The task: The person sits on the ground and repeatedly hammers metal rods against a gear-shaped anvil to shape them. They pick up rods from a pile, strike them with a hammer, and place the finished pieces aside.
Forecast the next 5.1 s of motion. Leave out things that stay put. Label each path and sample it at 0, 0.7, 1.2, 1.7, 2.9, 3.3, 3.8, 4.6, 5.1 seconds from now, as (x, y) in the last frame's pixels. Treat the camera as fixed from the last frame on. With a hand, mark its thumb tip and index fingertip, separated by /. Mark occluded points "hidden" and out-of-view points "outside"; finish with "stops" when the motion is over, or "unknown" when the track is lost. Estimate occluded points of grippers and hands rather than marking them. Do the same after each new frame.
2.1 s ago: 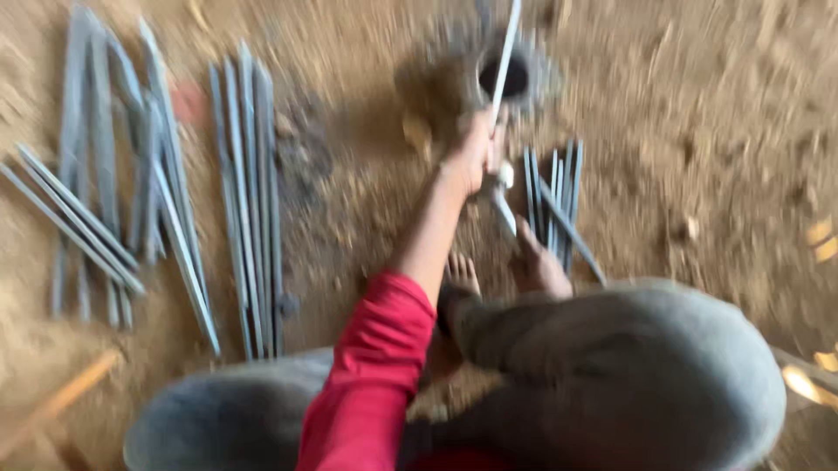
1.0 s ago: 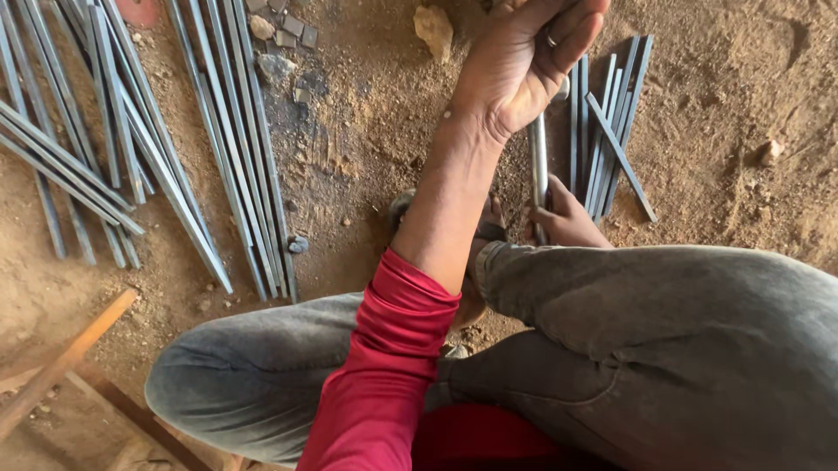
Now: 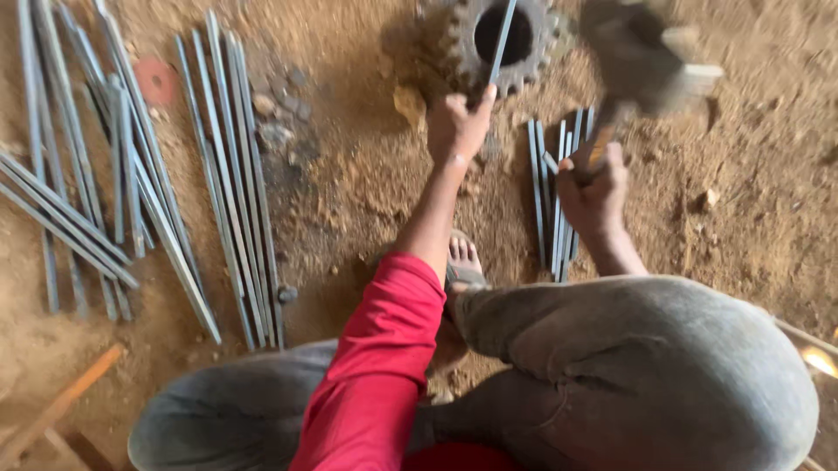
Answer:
metal hammer: (618, 105) (607, 38) (580, 70) (550, 144) (618, 118) (649, 66) (558, 110) (556, 154) (548, 113)
short square steel rod: (503, 37) (496, 70) (492, 68) (527, 75) (500, 41) (496, 63) (500, 60) (500, 66) (500, 70)
left hand: (489, 86)/(479, 120) (474, 156)/(469, 184) (471, 153)/(473, 170) (508, 83)/(522, 64) (478, 94)/(487, 126) (463, 138)/(473, 166) (475, 112)/(492, 128) (525, 87)/(543, 72) (495, 106)/(504, 105)
right hand: (570, 167)/(570, 165) (577, 142)/(581, 139) (572, 168)/(572, 162) (549, 192)/(554, 185) (582, 143)/(580, 156) (597, 123)/(594, 139) (553, 187)/(555, 186) (547, 186)/(552, 183) (546, 188)/(551, 179)

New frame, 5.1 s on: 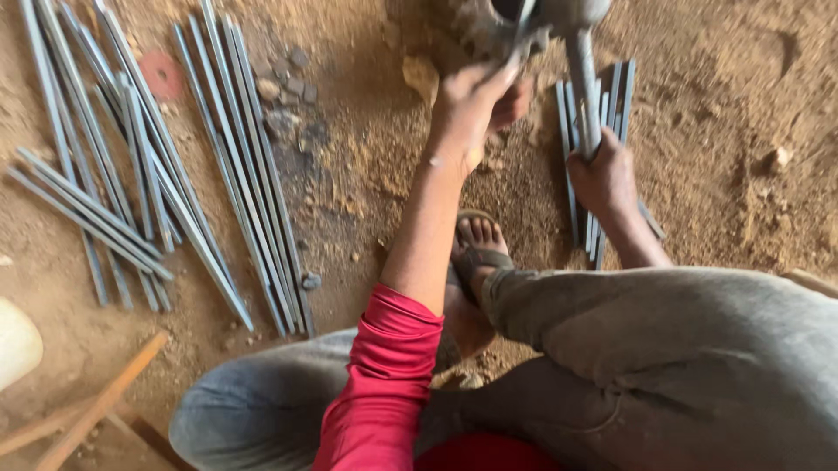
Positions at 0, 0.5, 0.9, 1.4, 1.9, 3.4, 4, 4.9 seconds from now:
metal hammer: (581, 68) (687, 74) (624, 15) (596, 60) (597, 55) (587, 85) (595, 111) (595, 105)
short square steel rod: (521, 24) outside outside (504, 31) (332, 153) (515, 35) (523, 58) (535, 95)
left hand: (516, 67)/(527, 64) (505, 21)/(468, 33) (508, 18)/(478, 32) (463, 106)/(467, 122) (359, 152)/(356, 140) (497, 109)/(520, 103) (535, 63)/(549, 56) (528, 82)/(547, 105)
right hand: (580, 155)/(585, 144) (607, 131)/(614, 140) (612, 123)/(607, 107) (590, 133)/(601, 124) (584, 124)/(596, 117) (576, 165)/(585, 159) (584, 170)/(588, 163) (585, 170)/(588, 162)

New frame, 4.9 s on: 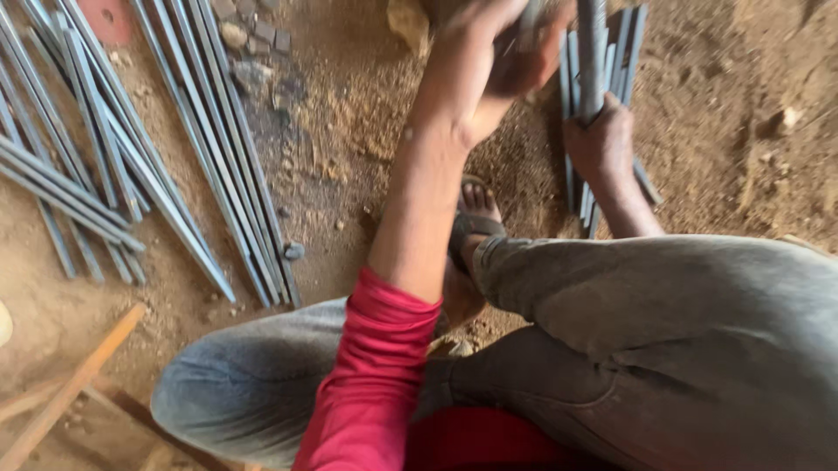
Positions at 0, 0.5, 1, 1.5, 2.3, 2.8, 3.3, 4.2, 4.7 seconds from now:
metal hammer: (592, 46) outside outside outside (579, 35) (583, 28) (583, 39) stops
short square steel rod: (529, 20) outside outside outside outside outside outside outside outside
left hand: (521, 3)/(542, 33) outside/(508, 17) outside/(502, 30) (454, 73)/(474, 97) (464, 76)/(488, 79) outside outside outside outside
right hand: (578, 119)/(582, 111) (612, 98)/(620, 104) (639, 65)/(643, 71) (629, 46)/(631, 41) (591, 129)/(597, 124) (583, 124)/(590, 116) (580, 125)/(586, 121) stops

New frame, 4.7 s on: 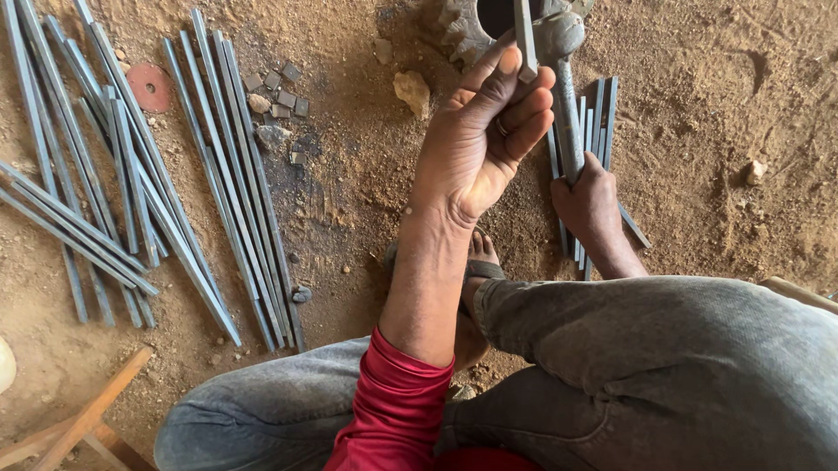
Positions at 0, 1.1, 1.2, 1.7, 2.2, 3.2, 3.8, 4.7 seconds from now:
metal hammer: (567, 105) (562, 95) (565, 93) (568, 62) (587, 32) (571, 119) (573, 134) (566, 99)
short square steel rod: (525, 34) (523, 13) outside outside (507, 11) outside (551, 7) outside
left hand: (502, 69)/(521, 34) (484, 106)/(485, 122) (487, 73)/(484, 93) (495, 46)/(482, 85) (467, 105)/(462, 143) (531, 49)/(564, 31) (533, 50)/(559, 32) (485, 43)/(460, 59)
right hand: (563, 178)/(572, 170) (560, 181)/(566, 172) (562, 176)/(568, 175) (580, 145)/(576, 125) (575, 118)/(575, 119) (565, 177)/(570, 174) stops

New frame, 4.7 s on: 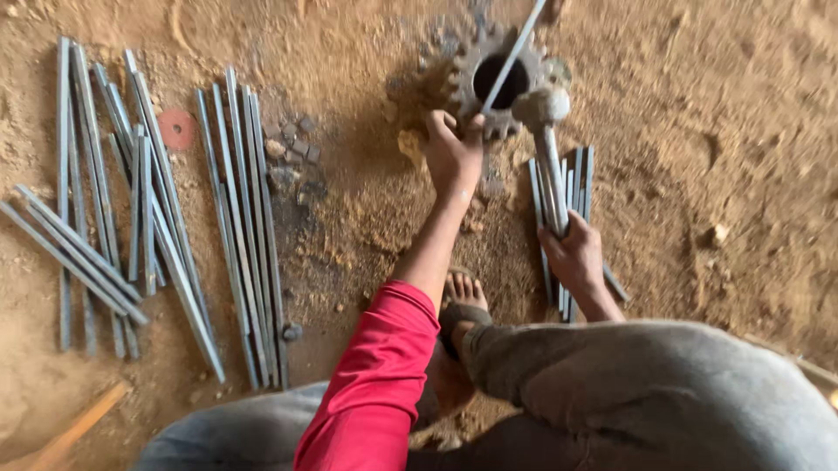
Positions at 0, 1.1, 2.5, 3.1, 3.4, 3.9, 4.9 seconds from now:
metal hammer: (549, 164) (560, 109) (559, 170) (560, 200) (559, 195) (560, 199) (583, 133)
short square steel rod: (512, 58) (497, 96) (526, 87) (537, 118) (531, 119) (538, 119) (517, 77)
left hand: (479, 113)/(457, 125) (459, 180)/(461, 179) (511, 141)/(528, 118) (518, 133)/(539, 125) (508, 127)/(532, 139) (515, 125)/(541, 135) (490, 116)/(474, 141)
right hand: (545, 229)/(552, 228) (562, 175)/(569, 178) (552, 228)/(558, 221) (550, 234)/(556, 231) (550, 234)/(557, 231) (549, 233)/(556, 227) (569, 208)/(573, 209)

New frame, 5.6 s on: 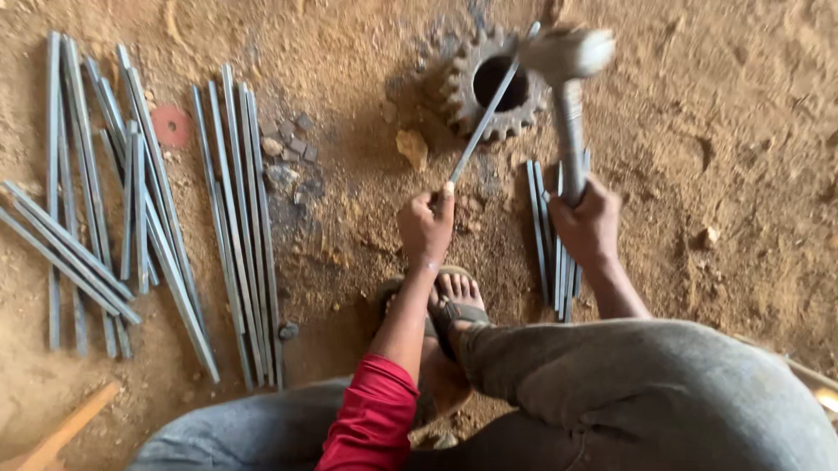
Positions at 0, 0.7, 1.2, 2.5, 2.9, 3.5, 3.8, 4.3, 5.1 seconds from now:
metal hammer: (568, 118) (546, 167) (559, 201) (555, 207) (550, 156) (642, 102) (548, 104) (583, 98) (583, 89)
short square steel rod: (491, 110) (496, 114) (538, 136) (527, 143) (485, 113) (482, 122) (482, 128) hidden hidden
left hand: (450, 184)/(441, 211) (465, 198)/(473, 201) (512, 140)/(530, 123) (505, 150)/(530, 144) (457, 175)/(461, 186) (452, 202)/(454, 217) (458, 203)/(459, 215) (519, 259)/(513, 254) (143, 247)/(100, 238)
right hand: (563, 195)/(561, 190) (544, 235)/(552, 228) (544, 235)/(547, 230) (546, 239)/(549, 236) (545, 229)/(552, 229) (585, 153)/(585, 168) (553, 166)/(560, 163) (581, 181)/(586, 190) (586, 169)/(601, 174)

